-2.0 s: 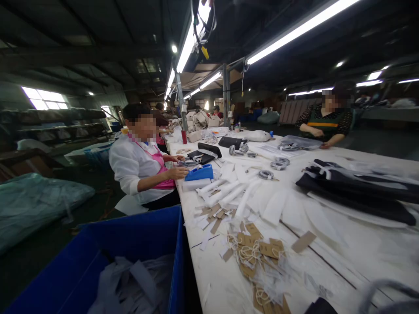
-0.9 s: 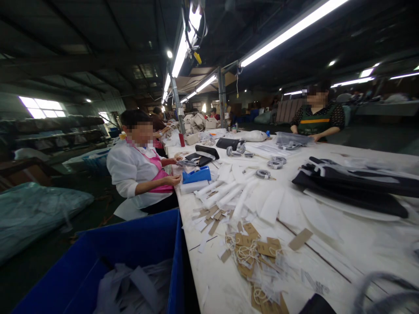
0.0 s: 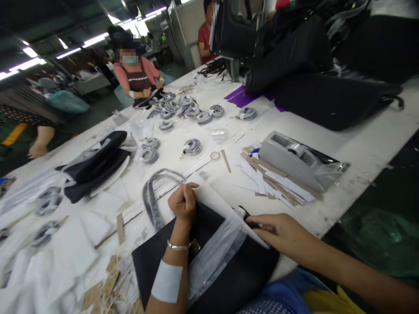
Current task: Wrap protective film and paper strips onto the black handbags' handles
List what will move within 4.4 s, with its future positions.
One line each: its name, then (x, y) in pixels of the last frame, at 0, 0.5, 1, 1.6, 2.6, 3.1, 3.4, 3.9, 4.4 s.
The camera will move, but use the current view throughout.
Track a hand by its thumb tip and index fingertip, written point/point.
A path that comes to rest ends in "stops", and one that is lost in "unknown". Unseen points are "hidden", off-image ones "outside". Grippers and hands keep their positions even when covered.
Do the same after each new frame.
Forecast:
black handbag with wrapped handles: (208, 260) (211, 259) (218, 259) (215, 252) (210, 259) (211, 256) (213, 254) (214, 253) (212, 250)
white foam strip: (229, 212) (225, 206) (234, 214) (224, 208) (221, 214) (237, 211) (234, 209) (234, 209) (236, 212)
left hand: (189, 185)/(199, 186) (193, 183)/(202, 186) (194, 181)/(200, 184) (198, 178)/(210, 176) (182, 188)/(198, 197) (220, 183)/(217, 187) (224, 194)/(225, 195) (211, 185)/(213, 183) (215, 182)/(216, 180)
right hand: (255, 230)/(244, 223) (249, 231)/(244, 238) (260, 232)/(260, 234) (244, 234)/(246, 240) (253, 231)/(245, 232) (260, 241)/(241, 220) (248, 243)/(232, 223) (260, 223)/(253, 219) (260, 241)/(264, 244)

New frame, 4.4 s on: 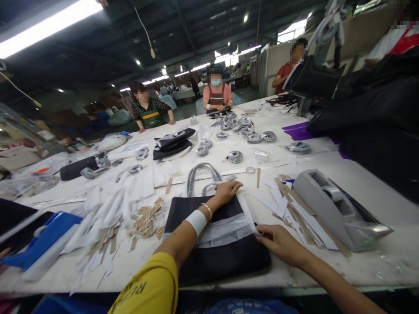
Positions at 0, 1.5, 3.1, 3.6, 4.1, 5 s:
black handbag with wrapped handles: (216, 237) (205, 236) (204, 239) (203, 226) (203, 215) (205, 223)
white foam strip: (247, 214) (257, 221) hidden hidden hidden (246, 206)
left hand: (241, 186)/(242, 186) (227, 207)/(228, 195) (236, 216)/(234, 200) unknown
right hand: (257, 238)/(260, 245) (233, 201)/(232, 200) unknown

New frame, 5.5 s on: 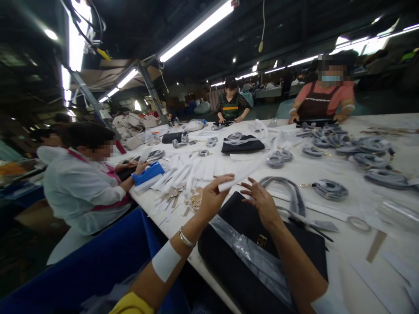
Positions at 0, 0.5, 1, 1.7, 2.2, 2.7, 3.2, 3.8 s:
black handbag with wrapped handles: (262, 253) (262, 258) (266, 252) (264, 242) (259, 241) (256, 243) (258, 245) (259, 245)
white foam strip: (241, 176) (264, 181) (236, 167) (227, 184) (227, 200) (218, 211) (211, 222) (214, 220)
left hand: (232, 185)/(233, 179) (221, 209)/(225, 201) (220, 213)/(221, 208) (220, 217)/(224, 210) (213, 212)/(219, 208) (212, 217)/(213, 219) (205, 224)/(209, 224) (198, 239)/(202, 237)
right hand: (254, 183)/(248, 179) (247, 188)/(249, 188) (230, 178)/(235, 178) (226, 196)/(237, 200) (230, 198)/(226, 201) (224, 209)/(226, 211) (211, 220)/(219, 221) (218, 213)/(218, 213)

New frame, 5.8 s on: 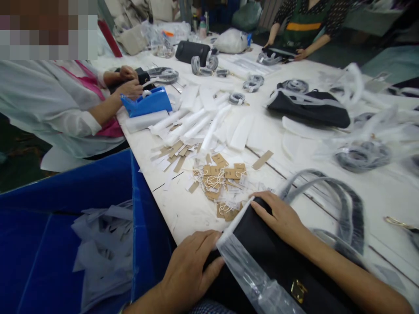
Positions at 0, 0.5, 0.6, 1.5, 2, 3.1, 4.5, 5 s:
black handbag with wrapped handles: (285, 279) outside outside outside outside outside (300, 308) outside
white foam strip: (236, 222) (245, 239) hidden hidden hidden hidden hidden hidden
left hand: (223, 262)/(224, 240) (237, 265)/(260, 246) (247, 261)/(262, 243) (375, 276)/(374, 268) (349, 272)/(322, 248) (363, 302)/(358, 290) (363, 237)/(348, 209) outside/(412, 285)
right hand: (253, 202)/(251, 193) outside/(279, 274) outside/(285, 289) outside outside unknown

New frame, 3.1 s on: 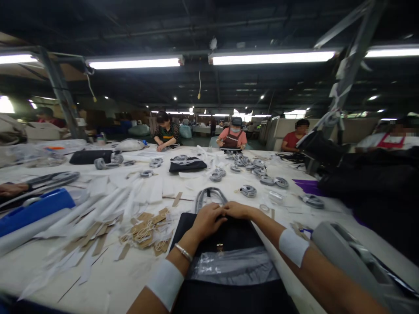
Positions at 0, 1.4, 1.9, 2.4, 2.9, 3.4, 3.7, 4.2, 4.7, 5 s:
black handbag with wrapped handles: (226, 266) (224, 257) (226, 264) (229, 278) (226, 278) (226, 278) (231, 278) (232, 277) (234, 275) (229, 279)
left hand: (225, 220)/(223, 218) (209, 196)/(206, 192) (212, 197)/(215, 197) (227, 220)/(221, 228) (225, 261)/(228, 259) (225, 263)/(225, 262) (220, 267)/(216, 254) (225, 270)/(219, 272) (215, 254)/(221, 239) (223, 288)/(225, 255)

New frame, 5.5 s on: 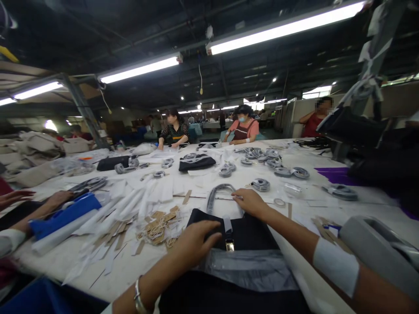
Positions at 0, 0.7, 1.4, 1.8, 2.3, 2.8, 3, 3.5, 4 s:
black handbag with wrapped handles: (232, 266) (230, 245) (229, 241) (229, 240) (227, 234) (228, 237) (227, 247) (228, 259) (233, 263)
coiled strap in film: (260, 185) (260, 185) (260, 185) (261, 181) (263, 182) (247, 178) (229, 183) (236, 189) (241, 195)
left hand: (219, 234)/(221, 225) (220, 186)/(220, 184) (221, 189)/(222, 185) (220, 187)/(219, 187) (224, 180)/(221, 183) (228, 173)/(223, 178) (228, 173)/(226, 177) (230, 189)/(232, 187) (229, 200)/(234, 190)
right hand: (234, 198)/(231, 196) (230, 194)/(233, 195) (235, 187)/(237, 193) (249, 183)/(250, 185) (264, 185)/(262, 185) (243, 183)/(244, 181) (225, 192)/(227, 189) (225, 196)/(226, 192) (236, 192)/(233, 193)

